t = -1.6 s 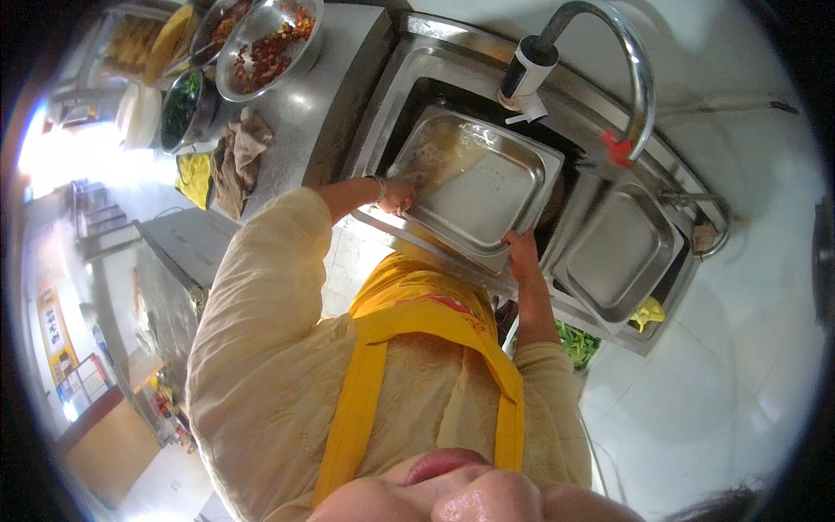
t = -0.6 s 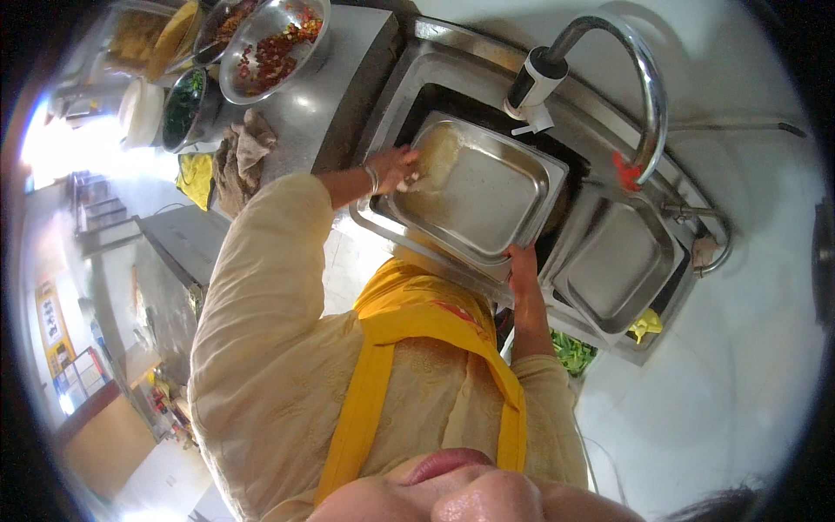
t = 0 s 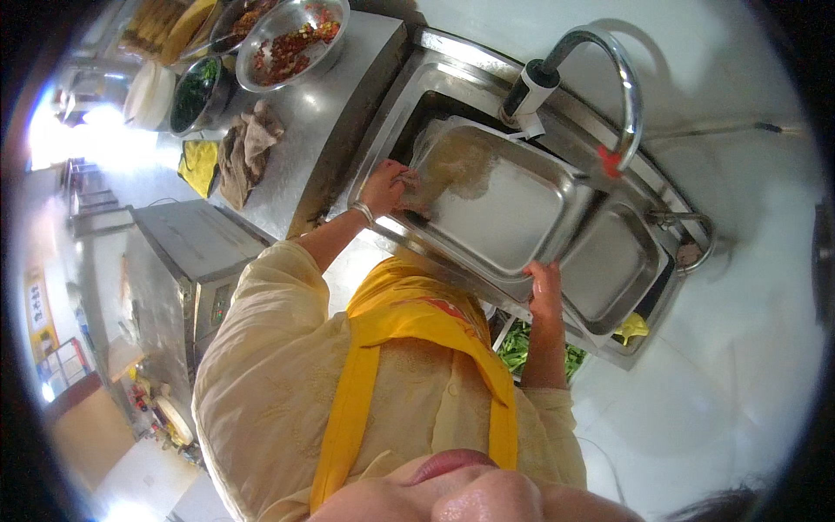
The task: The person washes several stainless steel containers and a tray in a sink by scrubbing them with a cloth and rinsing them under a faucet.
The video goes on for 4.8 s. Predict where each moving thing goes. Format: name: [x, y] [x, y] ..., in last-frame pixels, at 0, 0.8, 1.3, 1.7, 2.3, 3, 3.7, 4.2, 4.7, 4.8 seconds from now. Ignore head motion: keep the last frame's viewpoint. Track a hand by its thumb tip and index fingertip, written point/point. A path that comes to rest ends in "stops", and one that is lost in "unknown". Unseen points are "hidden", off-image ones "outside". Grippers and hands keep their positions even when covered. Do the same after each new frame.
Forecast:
stainless steel tray: [498, 202] [538, 227] [553, 230] [489, 245] [490, 234] [512, 227] [521, 231] [506, 223] [488, 198] [483, 196]
brownish dishcloth: [415, 193] [419, 196] [419, 194] [402, 199] [393, 210] [466, 164] [450, 154] [452, 152] [514, 254] [515, 248]
left hand: [399, 183]/[408, 174] [411, 187]/[414, 176] [415, 181]/[419, 172] [416, 160]/[425, 167] [409, 193]/[414, 186] [482, 140]/[477, 138] [455, 148]/[454, 131] [453, 155]/[453, 140] [550, 249]/[580, 238] [556, 238]/[584, 227]
right hand: [528, 267]/[540, 247] [563, 299]/[587, 270] [567, 319]/[588, 302] [554, 291]/[553, 287] [570, 263]/[582, 251] [573, 258]/[573, 248] [589, 261]/[583, 257] [577, 252]/[573, 249] [563, 240]/[562, 233] [563, 239]/[563, 232]

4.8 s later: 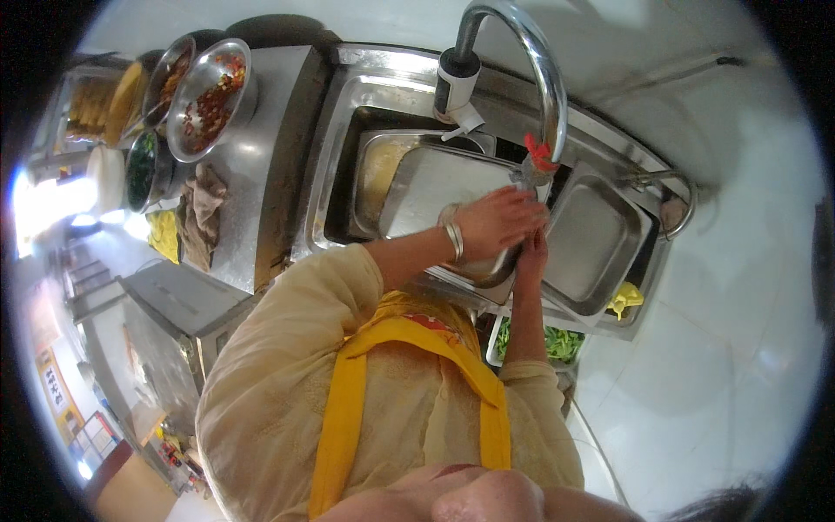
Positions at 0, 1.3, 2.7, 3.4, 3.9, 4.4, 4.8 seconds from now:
stainless steel tray: [441, 198] [460, 222] [446, 210] [434, 188] [495, 225] [599, 252] [588, 241]
brownish dishcloth: [478, 251] [501, 172] [491, 159] [428, 242] [376, 196] [365, 217] [367, 211]
left hand: [520, 231]/[547, 215] [509, 176]/[502, 164] [491, 182]/[502, 162] [437, 278]/[453, 276] [372, 204]/[372, 197] [363, 212]/[365, 204] [370, 207]/[367, 197]
right hand: [533, 227]/[533, 218] [526, 226]/[528, 219] [517, 212]/[516, 210] [521, 207]/[511, 206] [592, 258]/[574, 245] [580, 326]/[588, 321] [561, 304]/[568, 281]

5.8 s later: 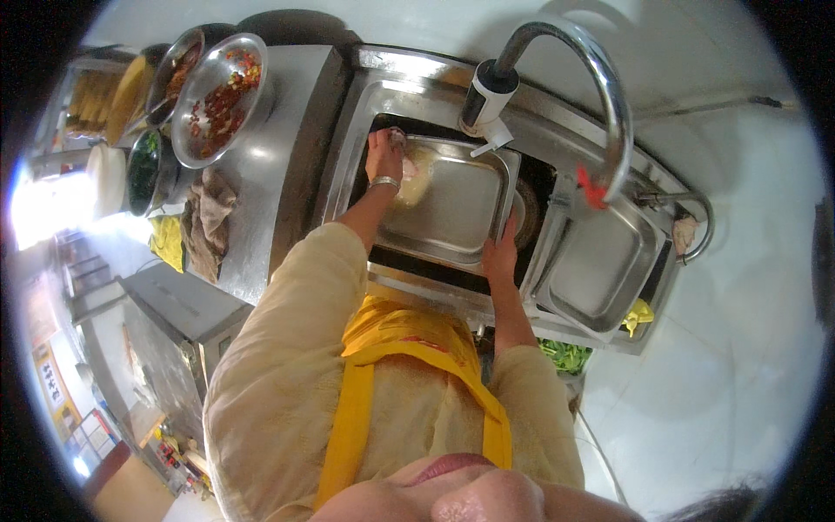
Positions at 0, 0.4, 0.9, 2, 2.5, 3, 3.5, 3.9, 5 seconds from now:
stainless steel tray: [444, 200] [461, 194] [461, 205] [453, 201] [449, 200] [449, 204] [438, 207] [435, 214] [428, 223]
brownish dishcloth: [397, 138] [450, 146] [508, 198] [445, 184] [455, 251] [421, 163] [399, 149] [395, 179] [442, 244]
left hand: [395, 145]/[388, 135] [458, 158]/[451, 141] [505, 211]/[513, 203] [435, 182]/[434, 166] [445, 252]/[459, 241] [411, 172]/[424, 159] [393, 170]/[405, 148] [387, 202]/[396, 187] [428, 253]/[438, 244]
right hand: [488, 242]/[513, 213] [485, 252]/[514, 221] [476, 242]/[507, 217] [490, 239]/[514, 214] [492, 241]/[509, 229] [492, 242]/[505, 242] [492, 235]/[505, 237] [491, 237]/[504, 240] [492, 245]/[500, 243]

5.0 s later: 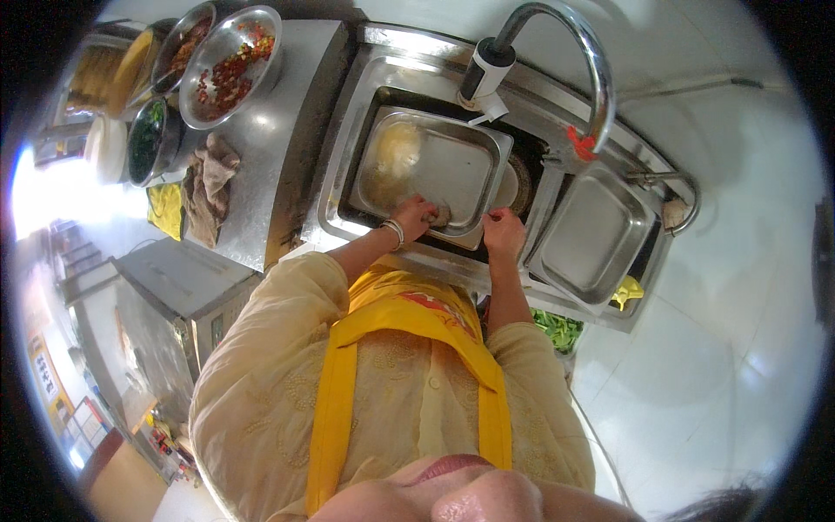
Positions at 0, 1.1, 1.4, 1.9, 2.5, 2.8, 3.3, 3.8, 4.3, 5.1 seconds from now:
stainless steel tray: [431, 174] [432, 173] [431, 175] [432, 175] [442, 186] [448, 188] [486, 196] [493, 205] [486, 200] [505, 211]
brownish dishcloth: [437, 214] [432, 210] [433, 207] [438, 199] [413, 145] [499, 191] [491, 249] [450, 195] [517, 247] [417, 200]
left hand: [423, 222]/[432, 214] [418, 219]/[426, 213] [413, 218]/[425, 207] [423, 211]/[431, 200] [422, 153]/[416, 139] [503, 202]/[505, 184] [470, 262]/[481, 259] [440, 195]/[447, 186] [523, 255]/[536, 238] [409, 196]/[424, 183]
right hand: [486, 215]/[493, 214] [490, 210]/[491, 216] [485, 200]/[488, 212] [475, 202]/[488, 198] [483, 229]/[492, 210] [492, 244]/[517, 216] [515, 264]/[542, 239] [521, 267]/[548, 235] [521, 267]/[542, 232] [541, 279]/[556, 252]

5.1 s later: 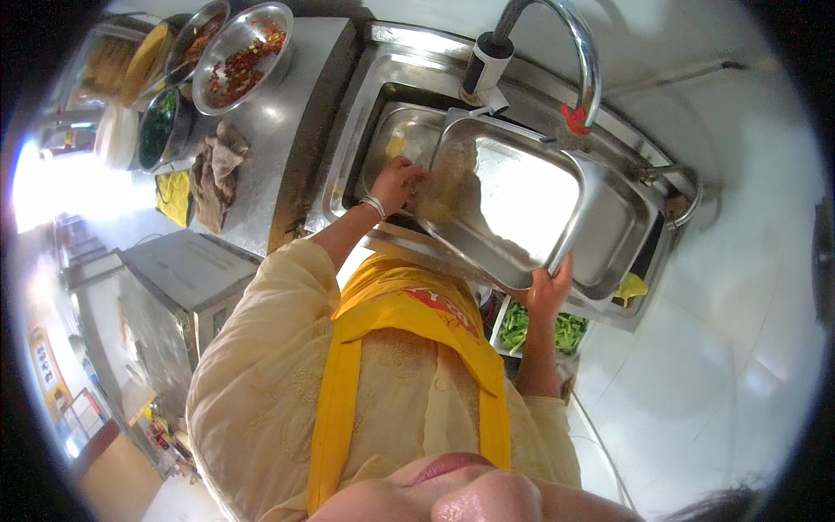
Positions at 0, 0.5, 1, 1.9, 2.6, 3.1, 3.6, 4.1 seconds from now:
stainless steel tray: [506, 202] [528, 212] [544, 201] [455, 202] [458, 185] [461, 173] [464, 182] [481, 190]
brownish dishcloth: [420, 193] [401, 196] [399, 190] [347, 169] hidden hidden hidden [503, 143]
white faucet lever: [481, 111] [481, 111] [481, 111] [481, 111] [481, 112] [489, 103] [495, 101] [495, 101]
left hand: [412, 189]/[427, 176] [397, 196]/[407, 183] [393, 189]/[404, 177] [329, 152]/[334, 142] [469, 124]/[469, 120] [484, 109]/[484, 105] [506, 155]/[506, 143] [515, 143]/[517, 129]
right hand: [543, 270]/[557, 243] [554, 295]/[576, 276] [552, 298]/[577, 278] [521, 220]/[507, 213] [508, 230]/[501, 222] [513, 202]/[508, 196] [517, 213]/[514, 205] [529, 230]/[526, 223]

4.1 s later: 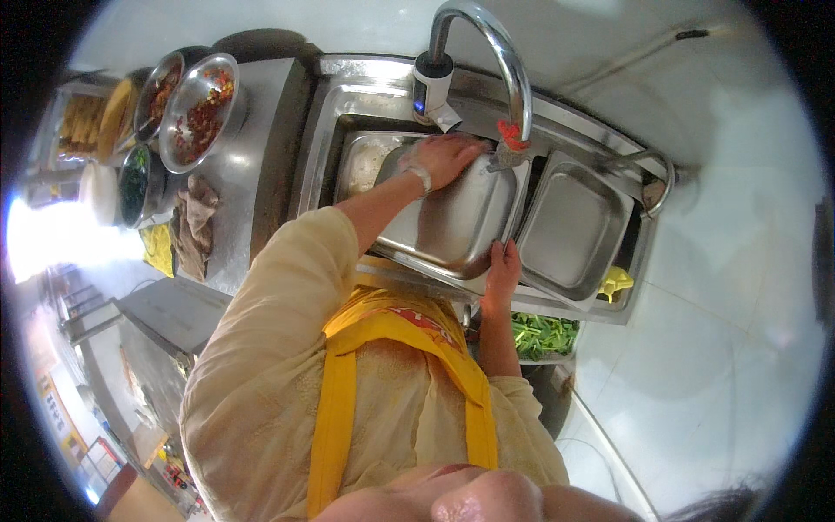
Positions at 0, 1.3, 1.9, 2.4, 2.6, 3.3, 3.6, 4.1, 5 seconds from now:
stainless steel tray: [446, 209] [482, 214] [583, 241] [576, 240] [571, 235] stops
stainless steel tray: [361, 163] [361, 163] [361, 163] [361, 163] [361, 163] [361, 163] [402, 176] [407, 169] [399, 178]
brownish dishcloth: [462, 159] [420, 195] hidden hidden hidden [379, 178] [376, 173] [372, 137] [469, 190]
left hand: [473, 158]/[475, 143] [393, 224]/[416, 207] [430, 137]/[448, 113] [408, 161]/[427, 137] [395, 179]/[410, 155] [375, 177]/[371, 164] [376, 184]/[376, 167] [361, 124]/[358, 125] [464, 196]/[469, 187]
right hand: [498, 243]/[496, 236] [550, 262]/[535, 249] [615, 321]/[628, 302] [562, 314]/[569, 311] [558, 300]/[559, 296] [471, 222]/[481, 198] [457, 208]/[473, 186] [459, 210]/[473, 204] [467, 210]/[476, 212]

